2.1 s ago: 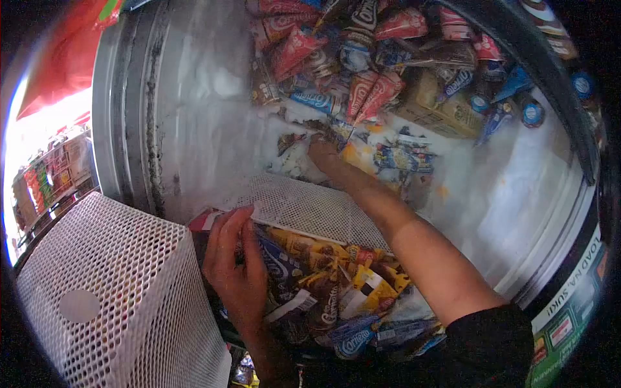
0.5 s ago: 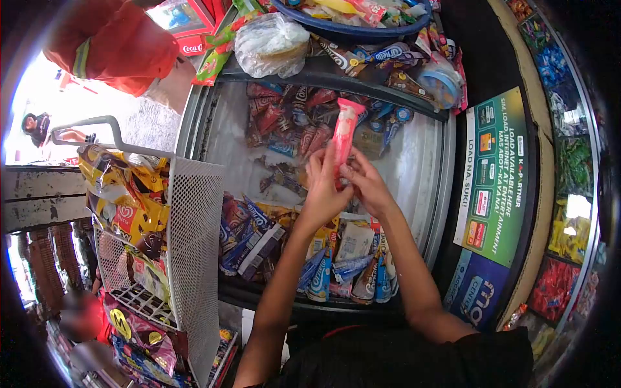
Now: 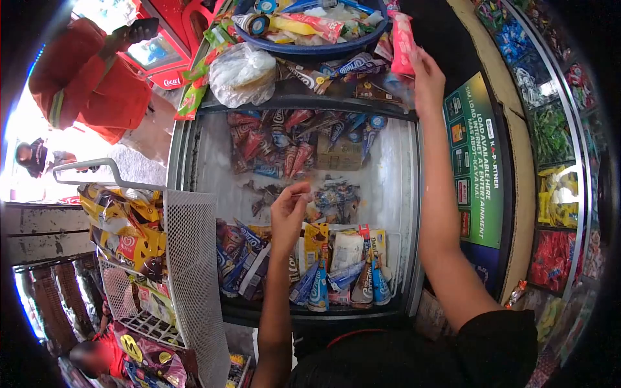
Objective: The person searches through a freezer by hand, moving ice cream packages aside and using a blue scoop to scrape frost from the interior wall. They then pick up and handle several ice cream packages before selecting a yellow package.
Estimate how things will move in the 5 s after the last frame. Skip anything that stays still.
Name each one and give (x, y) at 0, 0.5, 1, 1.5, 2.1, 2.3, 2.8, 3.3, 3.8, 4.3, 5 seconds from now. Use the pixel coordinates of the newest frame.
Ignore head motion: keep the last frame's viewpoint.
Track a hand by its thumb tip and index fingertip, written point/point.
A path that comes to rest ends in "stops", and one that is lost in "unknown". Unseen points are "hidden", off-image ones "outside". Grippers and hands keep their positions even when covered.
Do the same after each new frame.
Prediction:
blue Boom Boom ice cream package: (275, 182) (275, 182) (275, 182) (275, 182) (275, 182) (285, 186) (299, 195) stops
dark blue and brown ice cream package: hidden hidden hidden hidden hidden (294, 208) (297, 201) (317, 174) stops
blue and white ice cream package: (336, 194) (336, 194) (336, 194) (336, 194) (336, 194) (336, 194) (336, 194) (336, 194) (334, 204) (332, 214) (347, 199)
left hand: (308, 195)/(308, 185) (268, 201)/(269, 198) (256, 206)/(256, 202) (257, 217)/(255, 208) (260, 219)/(257, 210) stops
right hand: (418, 53)/(415, 49) (359, 153)/(350, 153) (310, 197)/(303, 184) (265, 223)/(257, 221) (306, 217)/(301, 216) (304, 198)/(301, 198) (311, 195)/(314, 196) (290, 214)/(292, 216) (323, 226)/(319, 228) (317, 211)/(309, 212) (322, 216)/(323, 213)

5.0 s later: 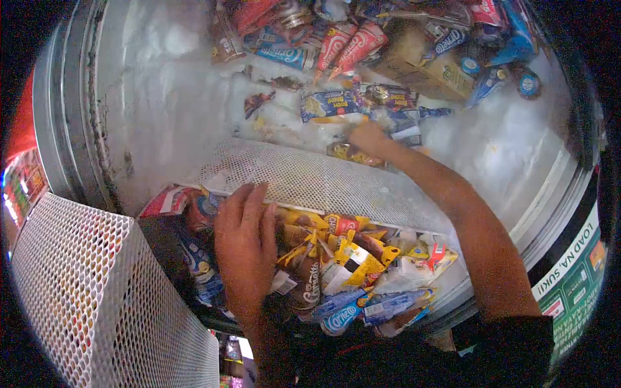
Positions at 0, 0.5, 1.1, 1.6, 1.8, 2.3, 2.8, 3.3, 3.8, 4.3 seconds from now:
blue and white ice cream package: (403, 134) (403, 134) (387, 132) hidden hidden hidden hidden hidden hidden (410, 149)
left hand: (268, 209)/(261, 187) (268, 209)/(260, 186) (267, 211)/(261, 188) (452, 267)/(429, 201) (522, 256)/(493, 166) (325, 105)/(351, 101) (480, 178)/(458, 107) (548, 266)/(541, 163) (517, 229)/(518, 181) (391, 332)/(393, 289)
right hand: (356, 144)/(358, 139) (367, 156)/(369, 152) (385, 144)/(395, 144) (455, 136)/(432, 105) (541, 222)/(491, 150) (550, 363)/(568, 292) (538, 208)/(472, 138) (525, 168)/(475, 117) (456, 136)/(439, 107) (584, 245)/(589, 229)

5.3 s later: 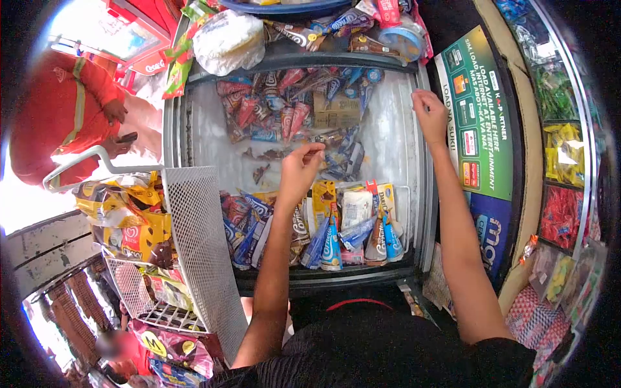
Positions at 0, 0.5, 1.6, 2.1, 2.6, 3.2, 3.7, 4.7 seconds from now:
blue plastic scoop scraper: hidden hidden hidden outside outside outside outside (378, 105)
left hand: (320, 154)/(320, 148) (303, 148)/(303, 144) (267, 131)/(265, 127) (290, 123)/(295, 120) (298, 87)/(299, 78) (292, 40)/(293, 19) (292, 39)/(294, 21) (362, 151)/(366, 153)
right hand: (416, 97)/(416, 100) (414, 98)/(421, 106) (417, 96)/(415, 92) (417, 98)/(416, 92) (405, 53)/(405, 54) outside outside (353, 135)/(365, 126)

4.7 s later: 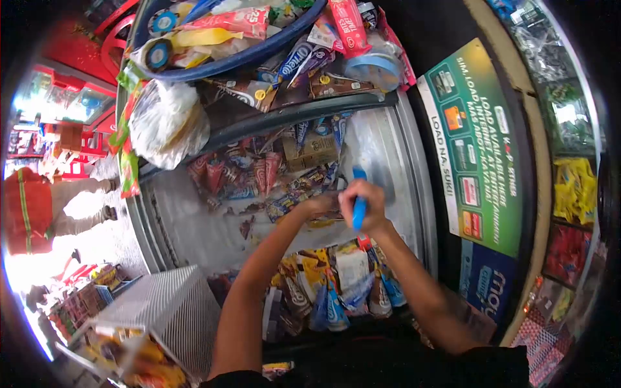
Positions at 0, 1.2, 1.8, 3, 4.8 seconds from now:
blue plastic scoop scraper: (360, 197) (324, 177) (316, 205) (308, 188) (323, 212)
left hand: (347, 203)/(352, 200) (337, 166)/(351, 168) (325, 175)/(338, 174) (314, 197)/(316, 196) (279, 224)/(269, 214)
right hand: (335, 214)/(346, 198) (309, 210)/(316, 198) (307, 243)/(300, 221) (300, 211)/(307, 199) (318, 189)/(316, 173)

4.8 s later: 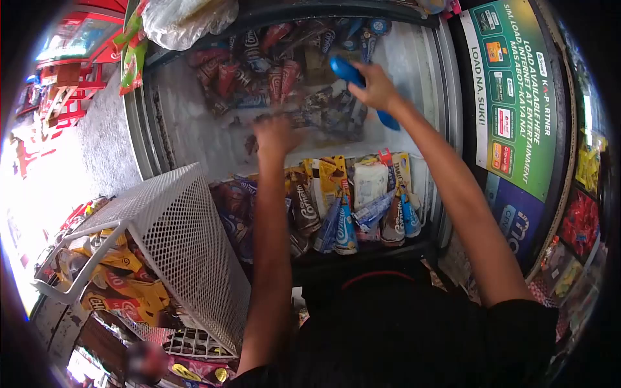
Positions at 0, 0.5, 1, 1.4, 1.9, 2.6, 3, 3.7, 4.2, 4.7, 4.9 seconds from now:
blue plastic scoop scraper: (367, 92) (393, 86) (370, 97) (405, 109) (464, 135) (437, 183) (423, 199) (397, 168) (323, 123) (237, 139) (221, 138)
left hand: (299, 122)/(287, 112) (281, 109)/(296, 103) (308, 119)/(302, 103) (256, 109)/(291, 96) (243, 146)/(278, 114) (316, 301)/(329, 287) (308, 313)/(318, 306) (315, 304)/(327, 297) (303, 294)/(314, 285) (291, 267)/(283, 255) (292, 266)/(284, 253)
right hand: (351, 85)/(349, 70) (370, 89)/(372, 71) (357, 89)/(360, 80) (394, 81)/(385, 82) (469, 103)/(465, 103) (442, 176)/(443, 159) (444, 220)/(443, 186) (416, 198)/(406, 168) (353, 154)/(336, 127) (263, 143)/(264, 133) (254, 137)/(257, 133)

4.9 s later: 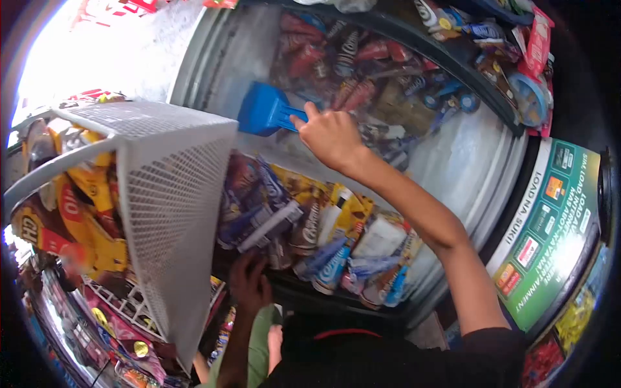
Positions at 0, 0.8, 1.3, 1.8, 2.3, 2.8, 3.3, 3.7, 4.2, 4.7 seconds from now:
blue plastic scoop scraper: (275, 113) (284, 119) (298, 112) (268, 105) (312, 114) (288, 115) (258, 122) (257, 120) (259, 121) (272, 128)
right hand: (307, 133)/(312, 130) (311, 129)/(310, 128) (318, 126)/(318, 126) (284, 125)/(287, 124) (349, 136)/(331, 102) (305, 124)/(305, 125) (274, 127)/(274, 127) (274, 123)/(273, 125) (274, 120)/(276, 121) (285, 122)/(285, 121)

